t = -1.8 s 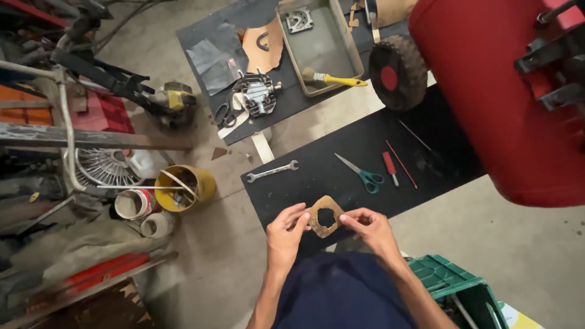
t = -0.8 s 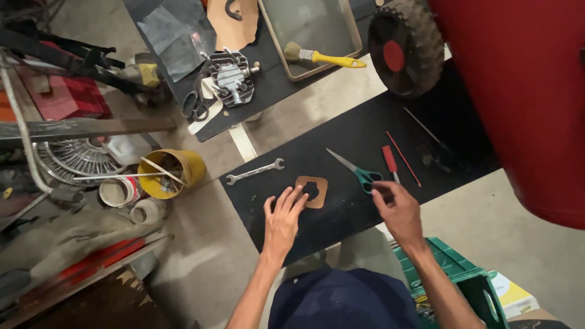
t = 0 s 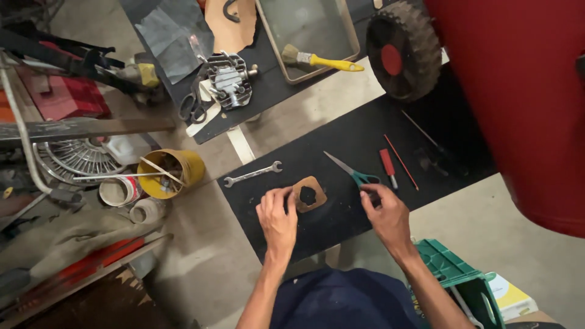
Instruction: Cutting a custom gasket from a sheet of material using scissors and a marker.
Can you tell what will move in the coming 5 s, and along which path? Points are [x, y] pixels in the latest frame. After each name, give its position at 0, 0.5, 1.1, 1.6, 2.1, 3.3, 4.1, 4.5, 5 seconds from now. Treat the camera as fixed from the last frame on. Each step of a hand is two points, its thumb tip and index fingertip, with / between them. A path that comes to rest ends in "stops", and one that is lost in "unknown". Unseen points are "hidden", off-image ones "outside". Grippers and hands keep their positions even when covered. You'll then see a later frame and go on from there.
brown paper gasket: [308, 195] [307, 195] [308, 194] [298, 246] outside outside outside outside outside
teal-handled scissors: [354, 174] [354, 174] [354, 174] [355, 173] [341, 175] outside outside outside [426, 254]
left hand: [293, 194]/[292, 190] [284, 208]/[279, 204] [301, 198]/[291, 195] [288, 229]/[289, 221] outside outside outside outside outside
right hand: [362, 194]/[362, 187] [344, 193]/[343, 189] [366, 182]/[366, 176] [367, 191]/[365, 180] [349, 195]/[340, 184] outside outside outside [442, 326]/[407, 271]

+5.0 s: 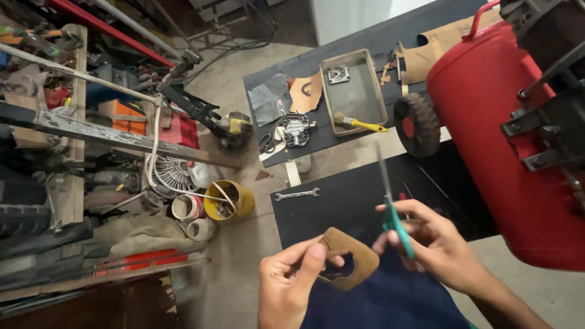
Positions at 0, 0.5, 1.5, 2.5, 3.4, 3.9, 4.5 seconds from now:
brown paper gasket: [346, 260] [322, 223] [321, 246] [314, 242] [309, 241] stops
teal-handled scissors: [388, 205] [362, 226] [358, 232] stops
red craft knife: [403, 200] [403, 200] [398, 207] [344, 243] [344, 243] [343, 242] [339, 243]
left hand: [321, 246]/[337, 238] [306, 221]/[306, 213] [314, 240]/[311, 240] [311, 246]/[310, 243] [307, 246]/[306, 243] [306, 245]/[305, 235] [305, 245]/[304, 237]
right hand: [390, 237]/[377, 212] [370, 237]/[368, 233] [394, 218]/[403, 212] [332, 241]/[336, 242] [331, 239]/[337, 241] [328, 238]/[334, 240] [326, 237]/[332, 240]

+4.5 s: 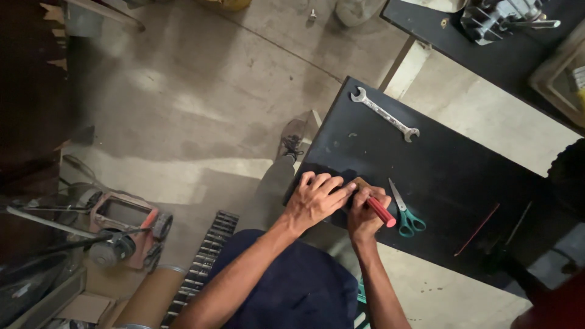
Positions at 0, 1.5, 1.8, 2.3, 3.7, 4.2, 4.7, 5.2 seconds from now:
brown paper gasket: [356, 188] [349, 178] stops
red craft knife: [379, 210] [378, 215] [379, 215] [380, 213] [377, 215] [380, 214] [378, 216] [389, 218]
right hand: [364, 186]/[367, 193] [367, 195]/[368, 202] [365, 194]/[366, 201] [366, 192]/[367, 200] [363, 193]/[363, 202] [366, 192]/[366, 200] [364, 192]/[365, 201] [378, 196]/[373, 205]

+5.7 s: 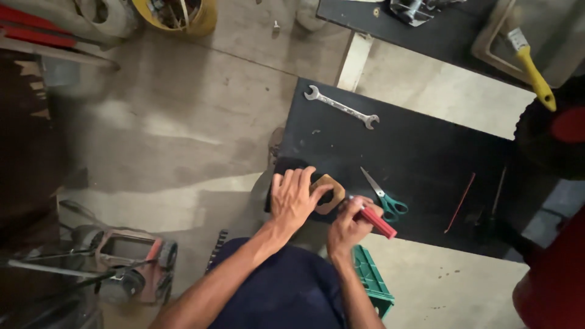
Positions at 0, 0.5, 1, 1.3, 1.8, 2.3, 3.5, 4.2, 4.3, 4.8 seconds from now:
brown paper gasket: [326, 194] [325, 186] [323, 186] [323, 185] [323, 185] [322, 185] [343, 206] outside outside outside
red craft knife: [376, 220] [357, 203] [353, 202] [353, 203] [353, 203] [354, 203] [450, 174] stops
left hand: [333, 188]/[313, 168] [317, 193]/[313, 193] [315, 193]/[311, 194] [315, 192]/[310, 194] [314, 192]/[310, 194] [314, 193]/[309, 195] [343, 200]/[336, 195] outside outside outside
right hand: [361, 198]/[359, 206] [340, 182]/[342, 191] [337, 182]/[340, 190] [337, 183]/[339, 191] [335, 181]/[339, 190] [337, 181]/[342, 189] [435, 196]/[448, 189] outside outside outside

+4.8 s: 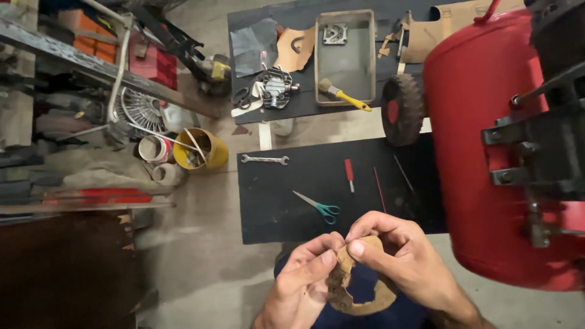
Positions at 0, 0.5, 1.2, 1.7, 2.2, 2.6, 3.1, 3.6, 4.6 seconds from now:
brown paper gasket: [360, 277] [244, 264] [271, 303] [307, 279] [319, 276] [290, 269] [275, 268] [275, 260] [271, 268]
left hand: [333, 253]/[339, 255] [224, 295]/[221, 298] [203, 316]/[207, 319] [279, 316]/[280, 315] [300, 262]/[305, 262] [271, 245]/[278, 252] [257, 257]/[257, 256] [273, 254]/[272, 254] [280, 258]/[278, 240]
right hand: [351, 246]/[351, 246] [258, 310]/[256, 308] outside [316, 324]/[309, 328] [326, 259]/[324, 255] [295, 248]/[294, 241] [284, 259]/[286, 255] [284, 266]/[290, 264] [305, 247]/[331, 250]

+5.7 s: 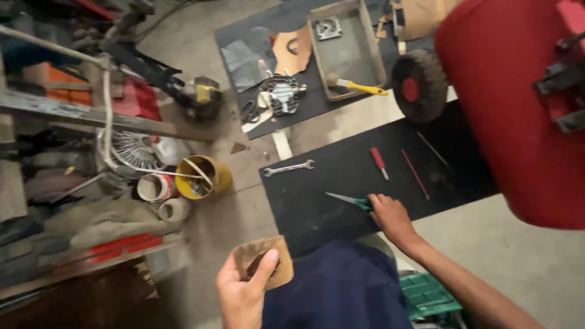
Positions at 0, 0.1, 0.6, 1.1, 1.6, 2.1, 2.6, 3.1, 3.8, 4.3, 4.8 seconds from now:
brown paper gasket: [263, 263] [270, 261] [303, 252] [342, 253] [348, 252] [355, 253] [355, 248] [352, 234] [361, 253] hidden hidden
teal-handled scissors: [357, 202] [358, 202] [399, 224] [420, 285] [409, 267] [410, 254] [388, 248] [378, 237] [389, 259] hidden hidden
left hand: [275, 255]/[265, 245] [274, 251]/[265, 233] [305, 242]/[302, 238] [350, 245]/[344, 241] [361, 251]/[353, 250] [367, 253]/[361, 256] [361, 241]/[346, 235] [361, 229]/[345, 226] [347, 274]/[343, 225] [368, 264]/[374, 265] unknown
right hand: [373, 216]/[368, 199] [371, 214]/[365, 194] [417, 276]/[391, 255] [457, 309]/[408, 307] [428, 297]/[401, 294] [475, 282]/[400, 280] [439, 283]/[374, 274] [420, 269]/[363, 264] [445, 293]/[405, 283] unknown

